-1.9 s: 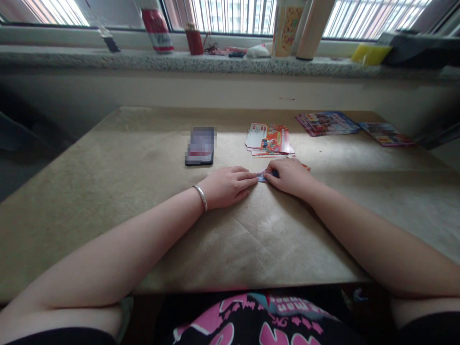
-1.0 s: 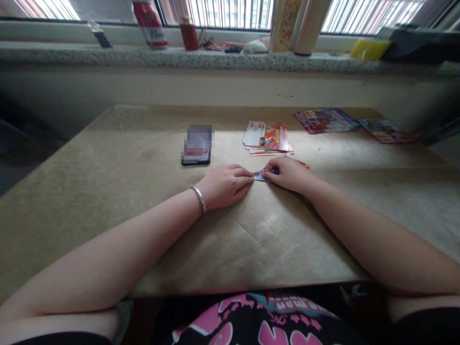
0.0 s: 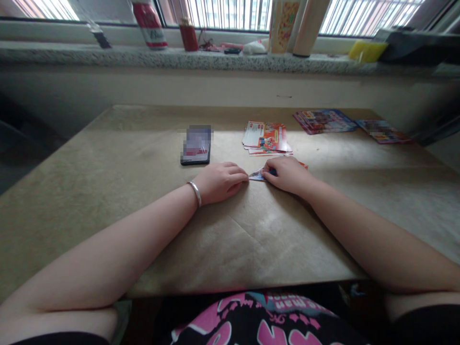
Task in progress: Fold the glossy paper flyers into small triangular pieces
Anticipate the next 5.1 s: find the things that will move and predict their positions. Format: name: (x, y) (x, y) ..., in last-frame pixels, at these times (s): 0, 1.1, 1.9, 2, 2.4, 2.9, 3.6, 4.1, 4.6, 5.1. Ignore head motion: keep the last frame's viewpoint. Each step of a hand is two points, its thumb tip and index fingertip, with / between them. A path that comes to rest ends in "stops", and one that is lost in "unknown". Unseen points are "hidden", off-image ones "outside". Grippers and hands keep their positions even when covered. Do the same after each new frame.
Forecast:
folded glossy orange and blue flyer: (259, 175) (297, 167) (297, 165) (298, 166) (298, 165) (298, 165) (298, 164) (298, 164) (264, 171) (266, 172)
right hand: (264, 173)/(267, 174) (253, 178)/(258, 179) (255, 178)/(259, 179) (255, 178)/(259, 180) (254, 179)/(259, 180) (257, 178)/(260, 180) (259, 177)/(263, 177) (262, 175)/(262, 177) (271, 172)/(268, 171) (273, 173)/(274, 173)

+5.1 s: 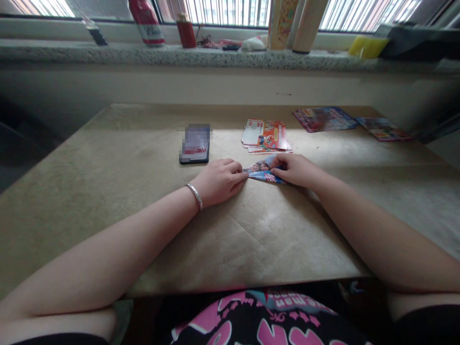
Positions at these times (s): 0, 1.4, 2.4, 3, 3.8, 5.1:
folded glossy orange and blue flyer: (265, 171) (261, 167) (263, 165) (266, 165) (264, 163) (251, 170)
left hand: (244, 182)/(247, 179) (247, 187)/(251, 180) (246, 184)/(245, 182) (245, 183)/(247, 182) (244, 180)/(246, 178) (248, 174)/(243, 176)
right hand: (272, 171)/(273, 172) (263, 181)/(258, 183) (280, 175)/(274, 180) (291, 174)/(283, 178) (280, 169)/(283, 169) (255, 174)/(254, 176)

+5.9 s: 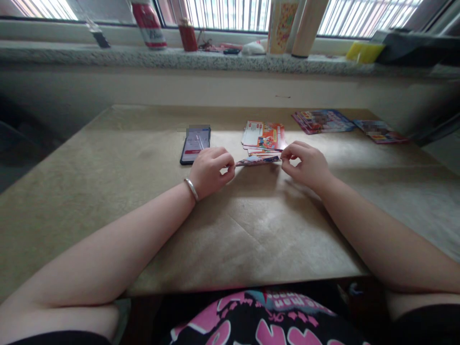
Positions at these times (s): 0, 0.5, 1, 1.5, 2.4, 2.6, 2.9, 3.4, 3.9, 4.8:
folded glossy orange and blue flyer: (262, 159) (257, 165) (253, 170) (260, 169) (265, 165) (264, 166) (264, 167) (263, 166) (264, 165) (249, 179)
left hand: (233, 166)/(230, 170) (236, 169)/(236, 170) (236, 174)/(235, 174) (231, 172)/(229, 172) (229, 166)/(231, 166) (229, 166)/(229, 166) (228, 166)/(228, 166) (225, 166)/(228, 165) (228, 167)/(230, 166) (233, 166)/(241, 167)
right hand: (287, 161)/(284, 162) (269, 170)/(267, 171) (264, 174)/(261, 176) (272, 169)/(270, 171) (278, 164)/(277, 166) (276, 165)/(275, 168) (276, 166)/(274, 168) (277, 165)/(275, 167) (276, 164)/(276, 166) (265, 180)/(262, 182)

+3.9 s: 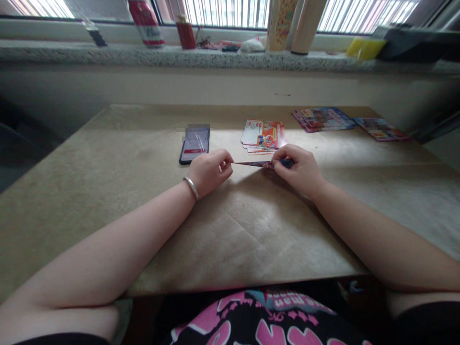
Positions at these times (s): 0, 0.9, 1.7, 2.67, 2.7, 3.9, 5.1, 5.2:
folded glossy orange and blue flyer: (264, 164) (249, 178) (251, 182) stops
left hand: (227, 166)/(229, 165) (232, 166)/(240, 166) (245, 193)/(252, 169) (244, 192)/(249, 164) (243, 192)/(249, 164) (237, 187)/(238, 161) (225, 175)/(228, 174) (228, 179)/(227, 175)
right hand: (276, 163)/(276, 165) (265, 178)/(262, 181) (266, 176)/(259, 169) (262, 187)/(260, 174) (262, 188)/(259, 173) (266, 190)/(260, 166) (272, 196)/(264, 166) (274, 195)/(265, 167)

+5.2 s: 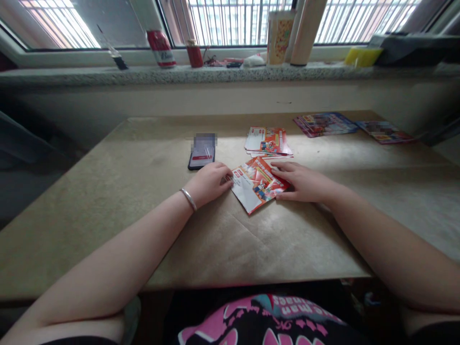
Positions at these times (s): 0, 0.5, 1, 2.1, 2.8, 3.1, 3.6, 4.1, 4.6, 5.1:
left hand: (233, 183)/(232, 179) (239, 188)/(239, 175) (245, 194)/(245, 181) (250, 201)/(252, 183) (254, 203)/(253, 182) (255, 204)/(253, 181) (257, 206)/(253, 180) (256, 205)/(252, 169) (256, 205)/(253, 165) (256, 203)/(255, 170)
right hand: (276, 197)/(267, 171) (276, 197)/(266, 176) (275, 191)/(270, 193) (275, 190)/(270, 192) (266, 185)/(268, 181) (266, 179)/(271, 174) (270, 174)/(275, 163) (268, 173)/(279, 177) (266, 175)/(275, 177) (264, 184)/(265, 183)

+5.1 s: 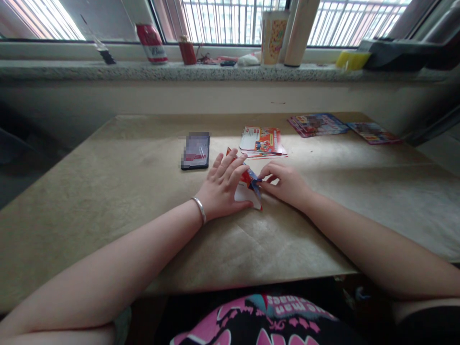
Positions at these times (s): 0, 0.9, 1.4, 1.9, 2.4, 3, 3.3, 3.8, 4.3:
folded glossy orange and blue flyer: (250, 185) (250, 191) (245, 183) (244, 177) (245, 175) (244, 174) (243, 176) (241, 176) (244, 166)
left hand: (252, 203)/(250, 169) (252, 214)/(253, 172) (248, 205)/(241, 154) (248, 192)/(242, 152) (247, 186)/(245, 157) (248, 183)/(246, 166) (250, 185)/(243, 171) (247, 180)/(242, 173) (245, 177)/(246, 175)
right hand: (259, 183)/(260, 183) (267, 191)/(264, 190) (261, 186)/(252, 183) (257, 182)/(253, 183) (255, 181)/(258, 172) (254, 181)/(249, 175) (253, 182)/(248, 173) (254, 181)/(250, 179) (256, 179)/(256, 176)

